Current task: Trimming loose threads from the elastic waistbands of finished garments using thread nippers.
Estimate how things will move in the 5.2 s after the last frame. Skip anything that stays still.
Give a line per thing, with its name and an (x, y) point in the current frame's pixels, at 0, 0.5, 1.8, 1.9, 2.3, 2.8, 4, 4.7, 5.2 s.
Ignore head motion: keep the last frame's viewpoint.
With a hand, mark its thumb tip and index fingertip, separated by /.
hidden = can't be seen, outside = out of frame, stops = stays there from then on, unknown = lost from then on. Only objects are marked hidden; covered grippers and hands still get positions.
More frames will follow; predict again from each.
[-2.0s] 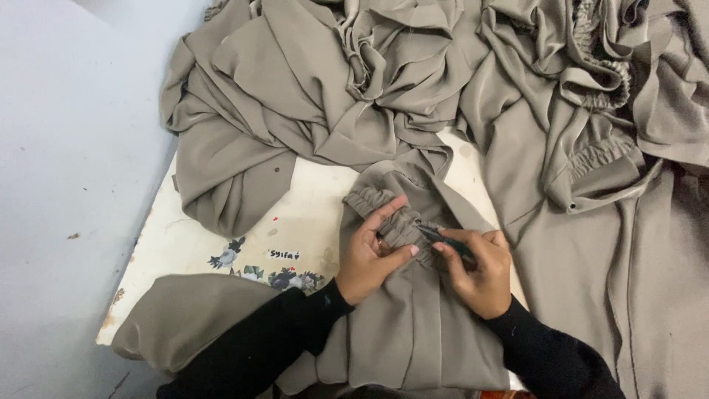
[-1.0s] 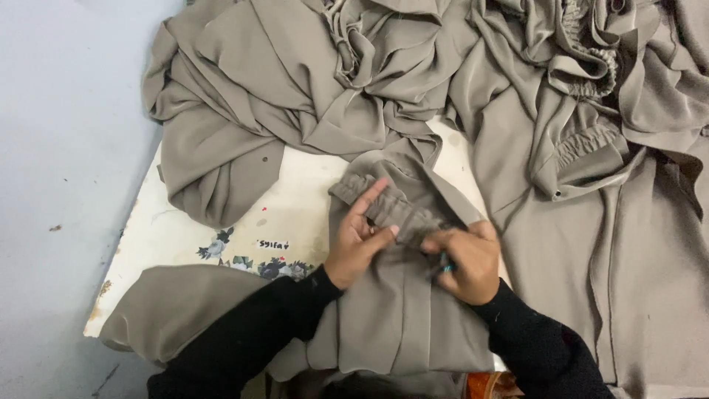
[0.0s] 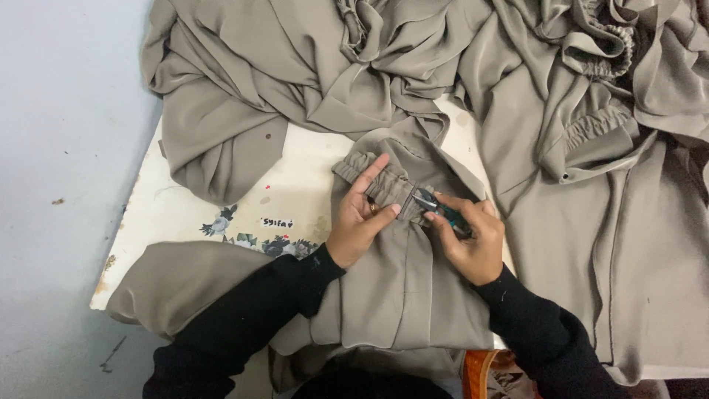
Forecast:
teal thread nippers: (443, 211) (443, 208) (433, 213) (434, 214) (433, 214) (425, 221) (426, 225) (440, 272) (435, 275)
right hand: (430, 211)/(438, 202) (431, 212)/(439, 201) (430, 215)/(433, 207) (429, 218)/(431, 208) (430, 217)/(429, 211) (434, 221)/(432, 209) (440, 221)/(428, 216) (430, 271)/(421, 268) (419, 275)/(417, 243)

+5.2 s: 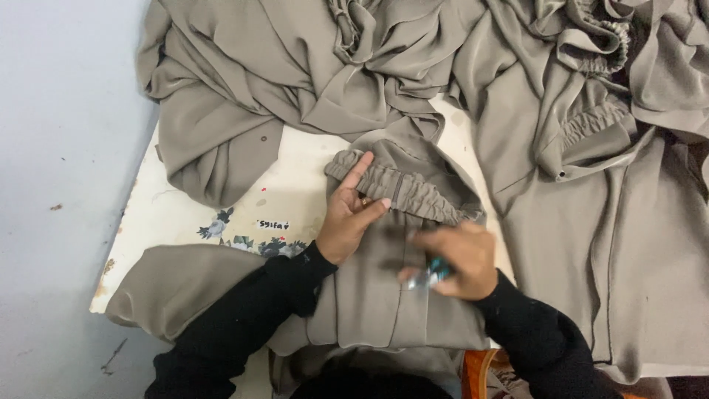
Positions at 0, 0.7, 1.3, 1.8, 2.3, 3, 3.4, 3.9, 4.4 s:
teal thread nippers: (430, 275) (417, 225) (431, 215) (447, 227) (467, 216) (464, 234) (466, 266) (455, 243) (472, 233)
left hand: (387, 205)/(368, 159) (397, 217)/(380, 164) (394, 215)/(377, 163) (406, 225)/(387, 163) (396, 214)/(373, 156) (418, 226)/(382, 158) (404, 216)/(361, 152) (402, 222)/(367, 158) (408, 224)/(368, 155)
right hand: (413, 275)/(412, 244) (440, 218)/(420, 216) (431, 215)/(433, 206) (427, 221)/(439, 195) (444, 212)/(459, 193) (427, 224)/(434, 213) (431, 255)/(435, 259) (420, 235)/(422, 231) (445, 211)/(448, 212)

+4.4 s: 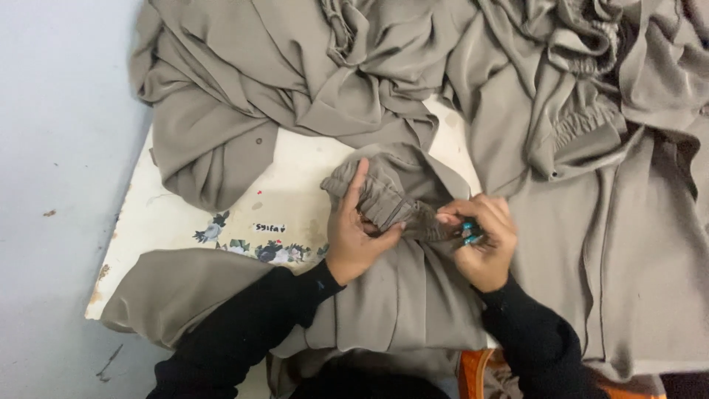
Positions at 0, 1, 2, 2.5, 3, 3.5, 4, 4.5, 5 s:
teal thread nippers: (466, 234) (429, 209) (429, 210) (429, 210) (423, 214) (425, 238) (418, 238) (434, 210) (430, 210)
left hand: (404, 226)/(362, 158) (395, 220)/(353, 154) (394, 224)/(358, 161) (400, 221)/(362, 156) (405, 225)/(362, 163) (397, 234)/(370, 171) (408, 241)/(373, 167) (403, 226)/(362, 161) (396, 227)/(359, 164)
right hand: (439, 212)/(442, 213) (427, 210)/(430, 202) (424, 210)/(429, 202) (427, 210)/(430, 204) (421, 214)/(425, 206) (421, 222)/(412, 213) (419, 212)/(419, 211) (423, 213)/(432, 199) (422, 211)/(428, 208)

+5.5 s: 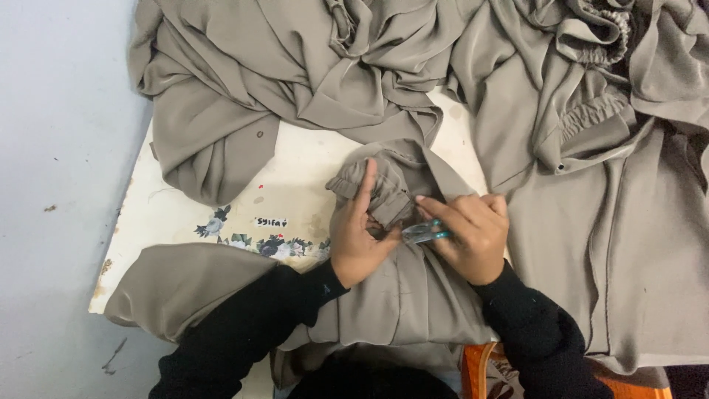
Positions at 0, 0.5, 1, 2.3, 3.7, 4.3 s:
teal thread nippers: (429, 232) (445, 240) (446, 202) (442, 206) (453, 231) (441, 233)
left hand: (401, 218)/(368, 152) (405, 221)/(378, 153) (397, 222)/(374, 154) (396, 228)/(381, 162) (395, 215)/(367, 149) (397, 220)/(372, 155)
right hand: (423, 219)/(423, 202) (428, 225)/(434, 215) (431, 205)/(442, 190) (429, 209)/(434, 200) (439, 234)/(449, 222) (430, 235)/(437, 222)

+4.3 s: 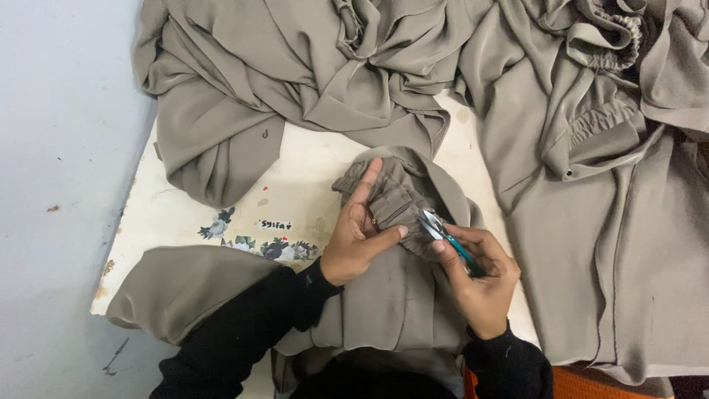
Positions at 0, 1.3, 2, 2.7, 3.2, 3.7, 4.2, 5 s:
teal thread nippers: (450, 241) (471, 236) (472, 288) (458, 250) (456, 248) (467, 249) (467, 254) (443, 251)
left hand: (405, 227)/(380, 160) (407, 232)/(383, 163) (407, 234)/(386, 162) (409, 242)/(392, 169) (409, 241)/(386, 166) (409, 241)/(387, 168) (414, 246)/(394, 172) (412, 240)/(388, 166)
right hand: (439, 242)/(446, 229) (458, 239)/(474, 227) (445, 303)/(455, 270) (438, 243)/(446, 239) (436, 241)/(447, 235) (449, 240)/(459, 234) (437, 233)/(444, 216) (430, 238)/(428, 217)

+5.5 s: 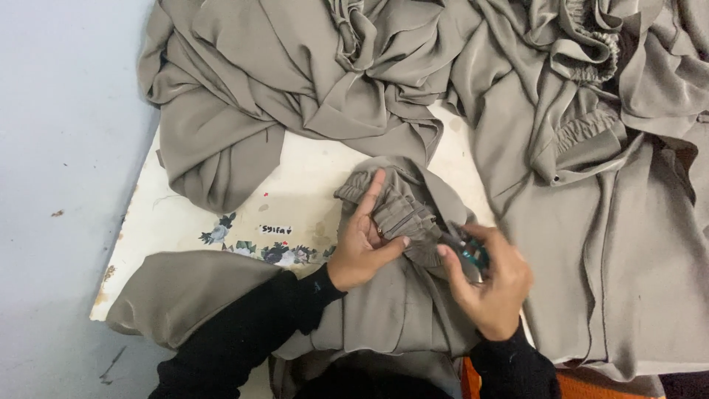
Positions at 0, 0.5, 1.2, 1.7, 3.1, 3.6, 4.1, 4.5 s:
teal thread nippers: (466, 249) (450, 249) (529, 229) (466, 240) (542, 206) (468, 218) (484, 221) (455, 247)
left hand: (407, 238)/(380, 170) (408, 239)/(382, 172) (390, 239)/(375, 182) (413, 251)/(384, 173) (407, 249)/(386, 169) (404, 244)/(396, 170) (398, 242)/(385, 175) (400, 233)/(383, 168)
right hand: (441, 247)/(460, 234) (433, 236)/(440, 240) (505, 217)/(498, 228) (466, 243)/(464, 224) (539, 207)/(543, 186) (435, 225)/(429, 214) (459, 210)/(459, 208) (440, 245)/(446, 236)

